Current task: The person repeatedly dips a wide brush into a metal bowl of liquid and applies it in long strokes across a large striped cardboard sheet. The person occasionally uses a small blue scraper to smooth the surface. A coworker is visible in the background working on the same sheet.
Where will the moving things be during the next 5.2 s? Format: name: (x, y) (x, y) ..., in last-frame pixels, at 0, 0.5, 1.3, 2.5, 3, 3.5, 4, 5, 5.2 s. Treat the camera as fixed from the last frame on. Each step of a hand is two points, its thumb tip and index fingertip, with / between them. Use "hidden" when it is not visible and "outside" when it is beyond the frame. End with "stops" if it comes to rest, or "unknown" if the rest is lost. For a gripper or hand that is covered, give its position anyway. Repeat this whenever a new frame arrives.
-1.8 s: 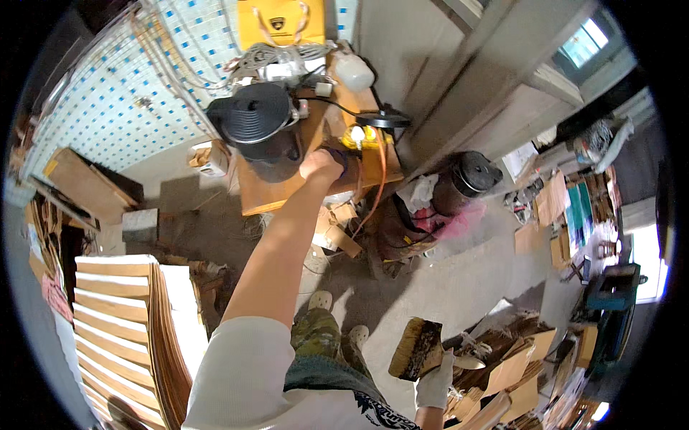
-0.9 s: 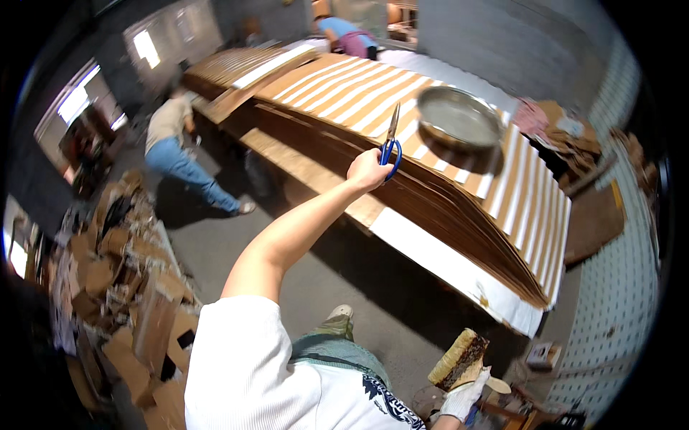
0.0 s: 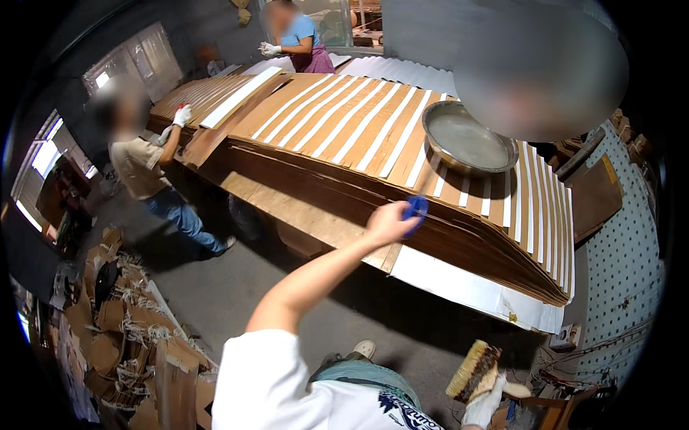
blue-handled scissors: (416, 211) (550, 351) outside hidden hidden hidden hidden hidden hidden
wide wooden brush: (480, 374) outside outside (500, 331) (413, 196) (346, 154) (341, 113) (345, 85) (382, 86)
left hand: (415, 219)/(407, 216) (546, 356)/(543, 343) outside (398, 329)/(398, 325) (327, 260)/(329, 251) (314, 187)/(320, 176) (301, 178)/(317, 166) (312, 194)/(309, 183) (312, 197)/(309, 185)
right hand: (504, 375)/(492, 365) outside outside (513, 337)/(512, 334) (421, 193)/(428, 190) (356, 153)/(349, 145) (339, 116)/(343, 111) (345, 77)/(351, 81) (381, 78)/(385, 82)

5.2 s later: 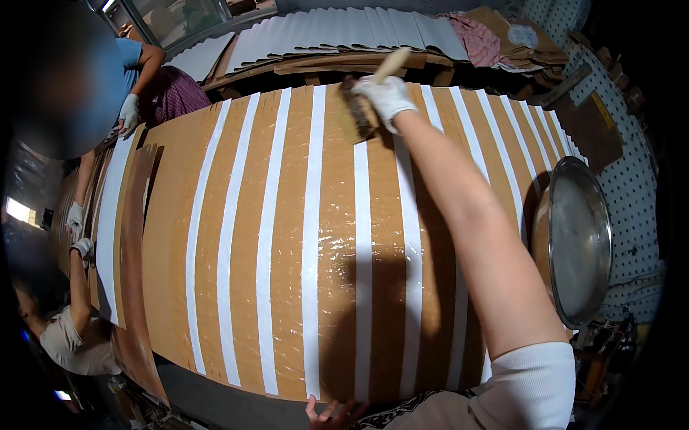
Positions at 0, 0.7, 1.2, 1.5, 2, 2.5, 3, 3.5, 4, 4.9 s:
wide wooden brush: (362, 105) (346, 181) (300, 331) (326, 342) (354, 398) (444, 397) (546, 382) (573, 359) (604, 273) (614, 283)
round metal bowl: (576, 242) (576, 242) (576, 242) (576, 242) (576, 242) (576, 242) (576, 242) (576, 242) (563, 244) (601, 278)
left hand: (366, 404)/(351, 395) (350, 409)/(362, 394) (353, 404)/(367, 393) (350, 404)/(364, 394) (294, 401)/(280, 389) (296, 402)/(279, 389) (416, 400)/(414, 389) (531, 345)/(528, 327) (503, 234)/(499, 246) (566, 231)/(540, 231)
right hand: (356, 86)/(363, 91) (337, 170)/(340, 168) (323, 328)/(309, 321) (335, 352)/(329, 341) (374, 404)/(361, 393) (444, 410)/(442, 393) (565, 373)/(561, 360) (589, 347)/(582, 343) (620, 267)/(610, 261) (627, 274)/(621, 267)

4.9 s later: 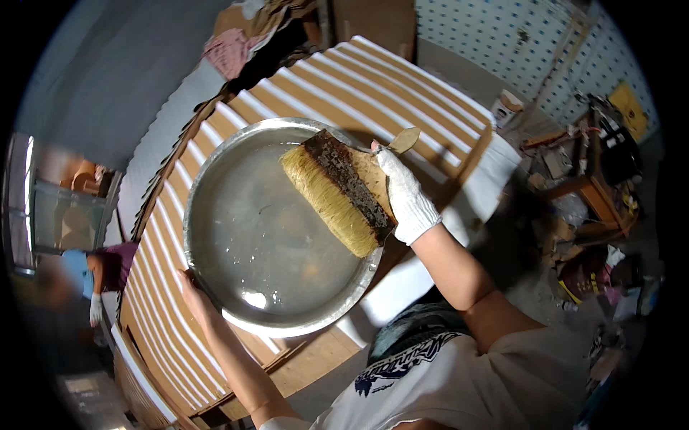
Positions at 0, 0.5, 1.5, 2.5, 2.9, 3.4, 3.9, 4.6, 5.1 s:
wide wooden brush: (344, 189) (544, 181) (574, 107) (465, 60) (454, 66) (458, 63) (448, 67) (470, 90) (474, 86)
round metal bowl: (285, 227) (494, 177) (533, 96) (454, 70) (443, 78) (441, 74) (443, 67) stops
left hand: (175, 271)/(196, 264) (351, 185)/(369, 187) (485, 86)/(492, 99) (454, 94)/(456, 103) (446, 105)/(443, 121) (439, 105)/(433, 117) (474, 104)/(463, 110) (505, 139)/(504, 139) (506, 181)/(506, 181)
right hand: (374, 143)/(354, 149) (570, 155)/(550, 151) (581, 92)/(570, 92) (462, 45)/(460, 51) (451, 52)/(449, 59) (459, 48)/(456, 56) (451, 65)/(445, 62) (472, 77)/(473, 84) (482, 80)/(479, 86)

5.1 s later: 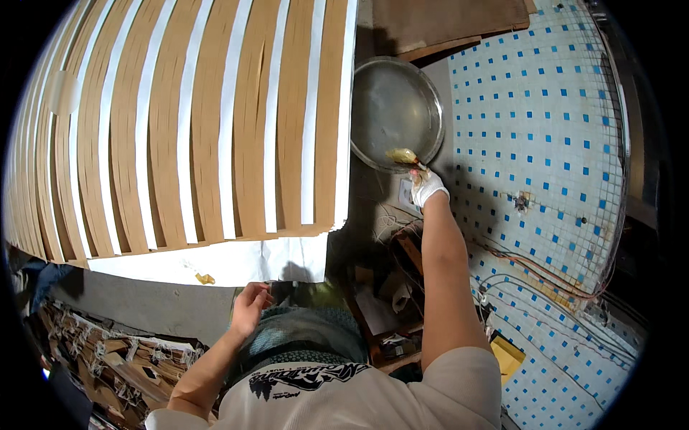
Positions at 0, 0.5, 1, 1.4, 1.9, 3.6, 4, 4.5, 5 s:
wide wooden brush: (408, 160) (425, 165) (462, 89) (98, 24) hidden hidden hidden hidden (21, 244)
left hand: (263, 292)/(267, 289) (261, 296)/(263, 293) (199, 305)/(203, 301) (142, 337)/(143, 333) (99, 345)/(95, 338) (58, 259)/(52, 256) (50, 265)/(46, 255) (40, 257)/(35, 249) (41, 264)/(34, 253)
right hand: (422, 167)/(413, 167) (424, 191)/(423, 184) (462, 125)/(451, 110) (114, 3)/(107, 15) unknown

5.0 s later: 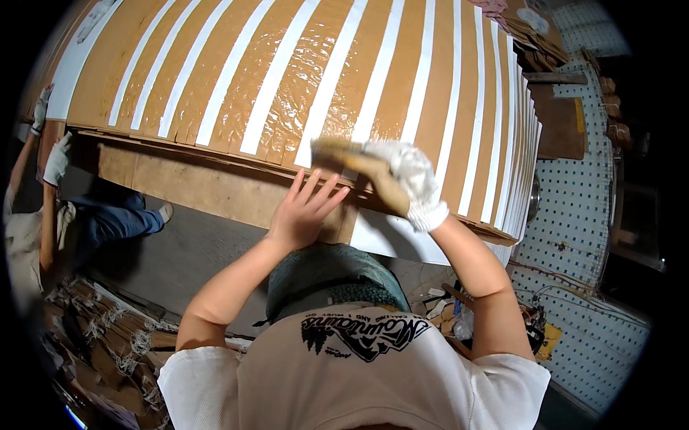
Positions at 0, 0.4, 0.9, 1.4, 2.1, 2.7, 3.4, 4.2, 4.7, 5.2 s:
wide wooden brush: (351, 161) (411, 119) (411, 144) (426, 28) outside (410, 195) (418, 128) (404, 23) outside outside
left hand: (322, 211)/(345, 189) (327, 210)/(364, 183) (323, 213)/(361, 184) (321, 223)/(346, 203) (321, 226)/(337, 211) (318, 214)/(354, 187) (312, 205)/(334, 178) (307, 208)/(327, 187) (287, 191)/(290, 178) (72, 171)/(79, 169)
right hand: (378, 162)/(367, 150) (432, 135)/(429, 127) (432, 152)/(433, 139) (437, 40)/(448, 38) (433, 3)/outside (434, 195)/(424, 179) (432, 147)/(446, 137) (416, 36)/(430, 32) outside outside

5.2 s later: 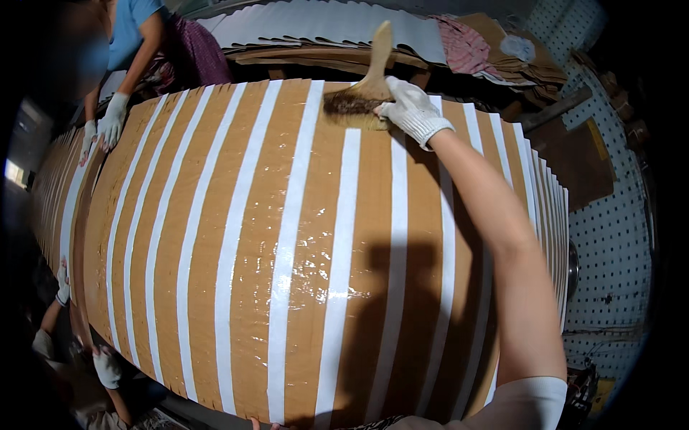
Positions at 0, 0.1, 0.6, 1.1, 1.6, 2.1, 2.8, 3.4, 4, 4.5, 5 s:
wide wooden brush: (358, 102) (356, 91) (334, 67) (284, 110) (290, 319) (264, 187) (381, 68) (287, 393) (275, 415) (329, 418) (372, 427)
left hand: (101, 354)/(107, 351) (104, 346)/(113, 350) (295, 420)/(288, 414) (317, 426)/(318, 423) (320, 428)/(318, 424) unknown
right hand: (378, 108)/(389, 94) (373, 97)/(384, 84) (350, 75)/(359, 61) (299, 115)/(302, 91) (319, 323)/(294, 297) (293, 188)/(301, 178) (378, 74)/(396, 65) (312, 387)/(295, 383) (292, 420)/(267, 412) (345, 425)/(333, 416) (390, 426)/(378, 419)

